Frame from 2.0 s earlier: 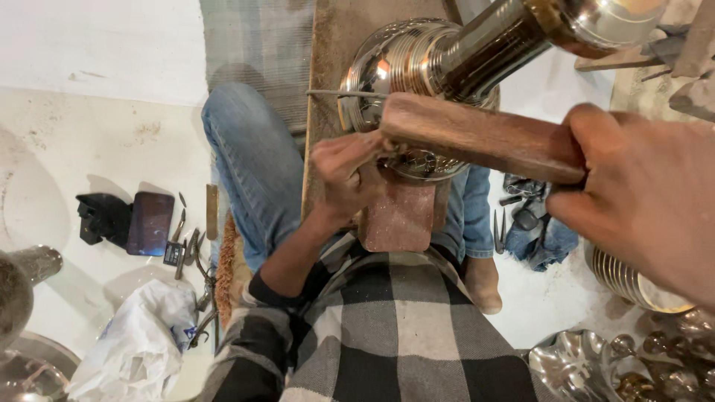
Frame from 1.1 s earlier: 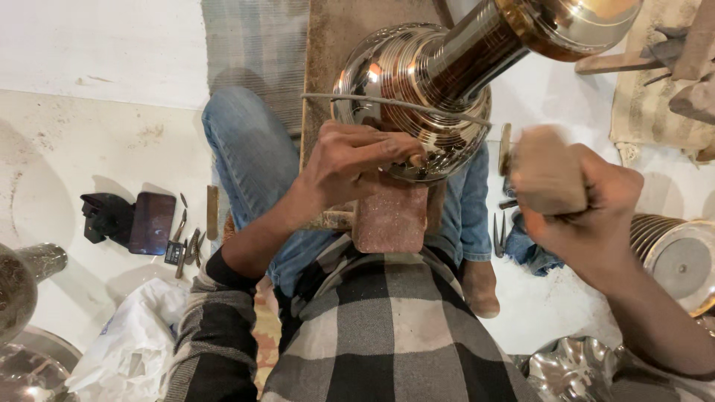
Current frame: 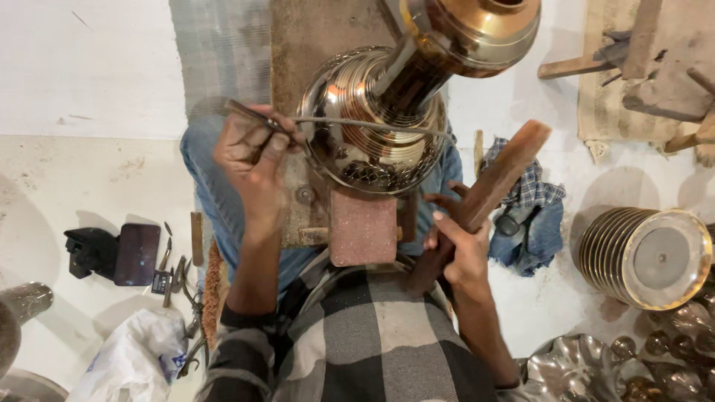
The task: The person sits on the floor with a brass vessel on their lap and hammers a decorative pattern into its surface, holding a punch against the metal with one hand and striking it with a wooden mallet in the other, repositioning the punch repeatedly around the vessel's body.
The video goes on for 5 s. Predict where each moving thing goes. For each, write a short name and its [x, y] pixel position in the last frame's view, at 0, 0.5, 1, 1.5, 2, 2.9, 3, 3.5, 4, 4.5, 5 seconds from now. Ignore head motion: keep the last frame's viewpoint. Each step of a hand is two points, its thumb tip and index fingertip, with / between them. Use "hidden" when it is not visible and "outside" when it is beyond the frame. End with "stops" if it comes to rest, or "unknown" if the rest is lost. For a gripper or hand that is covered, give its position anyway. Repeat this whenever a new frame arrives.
wooden mallet stick: [480, 203] [441, 177] [450, 118] [449, 152] [515, 212] [384, 170] [367, 169] [383, 169] [424, 174] [455, 185] [478, 226]
thin metal punch: [264, 119] [272, 104] [261, 55] [250, 69] [285, 142] [333, 199] [334, 201] [360, 190] [387, 179] [414, 167] [410, 184]
long-necked brass vase: [389, 98] [387, 93] [373, 83] [379, 89] [386, 92] stops
left hand: [283, 128]/[278, 116] [280, 111]/[277, 89] [262, 60]/[266, 34] [260, 79]/[261, 56] [297, 147]/[292, 126] [348, 180]/[346, 172] [357, 182]/[346, 173] [362, 173]/[363, 164] [379, 193]/[382, 164] [391, 166]/[413, 153] [392, 182]/[417, 176]
right hand: [434, 217]/[449, 185] [409, 199]/[415, 174] [429, 152]/[432, 133] [419, 188]/[422, 164] [445, 197]/[471, 180] [452, 210]/[448, 166] [461, 186]/[465, 167] [466, 185]/[476, 174] [467, 210]/[478, 187] [431, 227]/[441, 224] [439, 228]/[451, 230]

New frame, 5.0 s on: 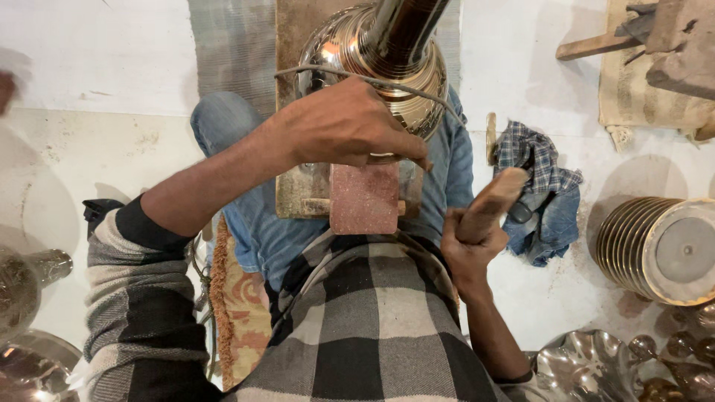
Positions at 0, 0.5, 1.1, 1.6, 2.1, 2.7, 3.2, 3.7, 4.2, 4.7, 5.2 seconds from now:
wooden mallet stick: [487, 210] [494, 186] [461, 176] [446, 174] [482, 192] [425, 139] [409, 111] [389, 115] [427, 129] [373, 151] [384, 121]
thin metal punch: [416, 161] [415, 157] [390, 135] [399, 154] [402, 160] hidden hidden hidden hidden hidden [343, 168]
left hand: [398, 159]/[423, 152] [397, 158]/[418, 150] [382, 143]/[393, 126] [387, 166]/[409, 143] [384, 162]/[401, 144] [339, 150]/[353, 146] [333, 146]/[335, 135] [337, 158]/[324, 142] [342, 151]/[344, 146] [361, 157]/[360, 156] [354, 137]/[362, 138]
right hand: [447, 212]/[460, 214] [460, 208]/[468, 205] [466, 209]/[477, 202] [433, 214]/[447, 206] [482, 209]/[492, 194] [499, 173]/[513, 147] [474, 131]/[468, 100] [426, 118]/[446, 99] [449, 133]/[472, 124] [468, 170]/[472, 132] [456, 165]/[444, 123]

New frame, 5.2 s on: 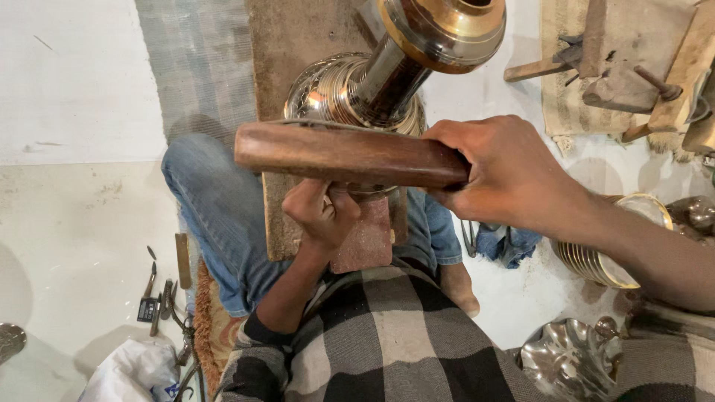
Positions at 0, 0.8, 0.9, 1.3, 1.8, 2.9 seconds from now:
wooden mallet stick: [369, 157] [391, 158] [365, 146] [433, 148] [440, 189] [538, 214]
thin metal punch: [328, 201] [364, 183] [368, 181] [384, 173] [403, 175] [398, 186]
left hand: [336, 171]/[343, 171] [345, 180]/[349, 177] [348, 182]/[353, 176] [357, 179]/[372, 174] [383, 199]/[401, 168] [381, 189]/[401, 172]
right hand: [441, 194]/[425, 156] [451, 179]/[454, 155] [450, 192]/[452, 159] [458, 203]/[462, 173] [415, 228]/[425, 217] [457, 212]/[475, 205]

